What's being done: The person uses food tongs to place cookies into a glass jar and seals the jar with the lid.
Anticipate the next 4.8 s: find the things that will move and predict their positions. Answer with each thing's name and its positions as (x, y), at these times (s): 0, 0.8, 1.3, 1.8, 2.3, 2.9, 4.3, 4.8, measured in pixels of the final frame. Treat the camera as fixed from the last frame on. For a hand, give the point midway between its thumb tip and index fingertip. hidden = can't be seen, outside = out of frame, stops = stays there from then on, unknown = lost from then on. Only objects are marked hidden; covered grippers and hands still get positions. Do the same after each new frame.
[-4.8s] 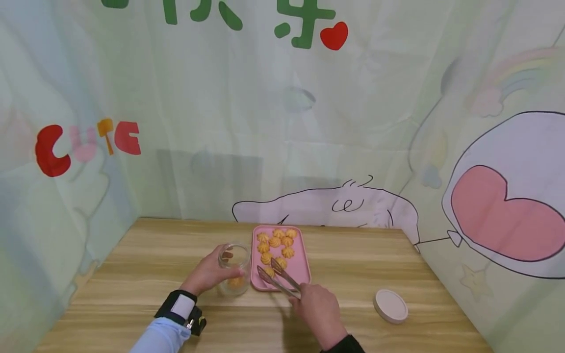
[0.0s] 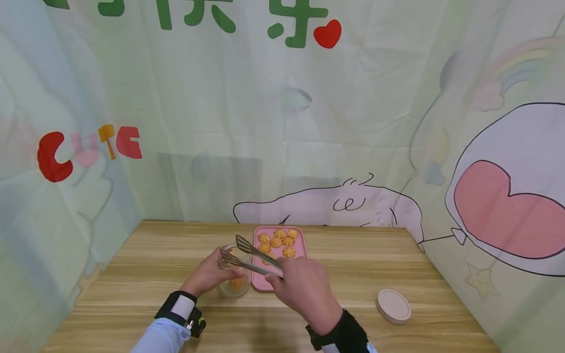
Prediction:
metal food tongs: (256, 262) (282, 243) (294, 251) (295, 264) (294, 268) (295, 270) (299, 277) (300, 279)
right hand: (279, 273) (301, 261) (313, 269) (316, 280) (314, 285) (314, 288) (319, 296) (320, 297)

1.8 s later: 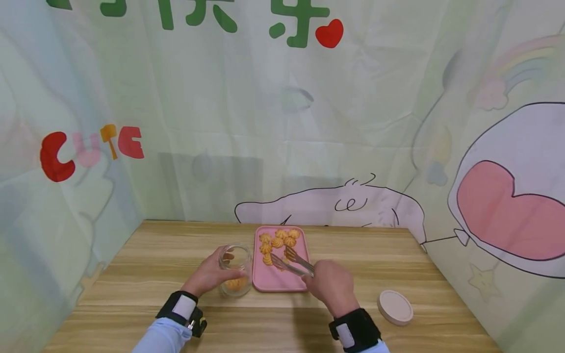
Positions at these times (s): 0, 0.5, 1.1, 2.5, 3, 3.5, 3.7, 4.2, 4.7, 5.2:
metal food tongs: (297, 265) (295, 268) (296, 270) (300, 277) (302, 279) (304, 277) (305, 275) (306, 269) (306, 261) (298, 251)
golden swirl cookie: (283, 263) (283, 262) (285, 263) (288, 270) (288, 272) (289, 268) (290, 266) (290, 258) (288, 248) (278, 237)
right hand: (317, 280) (316, 285) (316, 288) (320, 297) (321, 297) (322, 295) (322, 293) (323, 284) (322, 276) (316, 263)

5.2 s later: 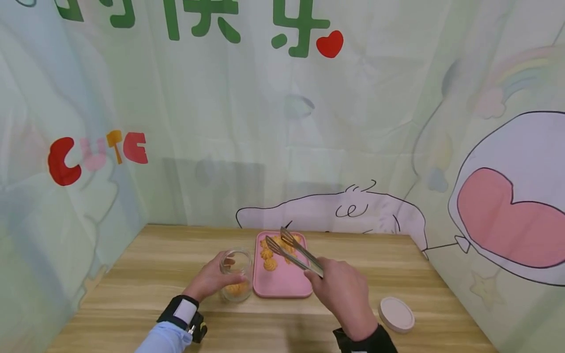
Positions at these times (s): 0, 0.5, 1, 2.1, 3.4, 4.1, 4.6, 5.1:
metal food tongs: (298, 255) (282, 253) (264, 258) (273, 253) (285, 268) stops
golden swirl cookie: (278, 241) (261, 240) (243, 248) hidden hidden hidden hidden hidden
right hand: (316, 268) (302, 266) (286, 272) (295, 269) (305, 286) stops

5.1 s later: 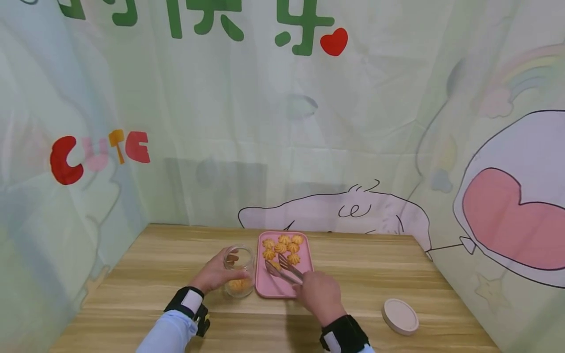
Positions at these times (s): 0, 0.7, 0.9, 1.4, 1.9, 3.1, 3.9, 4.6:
metal food tongs: (288, 272) (292, 271) (293, 271) (291, 275) (290, 275) (294, 251) (269, 256) (275, 250)
golden swirl cookie: (275, 266) (280, 266) (281, 266) (279, 270) (277, 269) (276, 238) (248, 243) hidden
right hand: (306, 289) (313, 290) (314, 291) (312, 293) (310, 293) (312, 266) (289, 269) (295, 264)

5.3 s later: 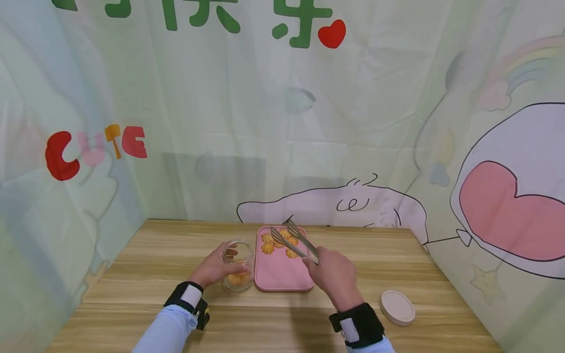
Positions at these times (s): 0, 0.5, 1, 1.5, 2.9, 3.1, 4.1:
metal food tongs: (298, 243) (304, 255) (303, 258) (304, 258) (303, 265) stops
right hand: (317, 260) (322, 268) (320, 274) stops

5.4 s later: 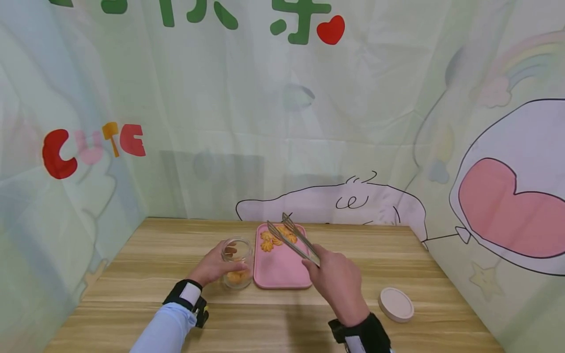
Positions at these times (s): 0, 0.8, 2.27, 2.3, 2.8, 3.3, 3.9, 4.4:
metal food tongs: (297, 241) (274, 242) (270, 245) (270, 244) (282, 241) (283, 248) (279, 249) (278, 251)
golden swirl cookie: (281, 228) (253, 228) hidden hidden hidden hidden hidden hidden
right hand: (313, 254) (291, 254) (287, 256) (288, 256) (298, 252) (299, 264) (296, 265) (294, 268)

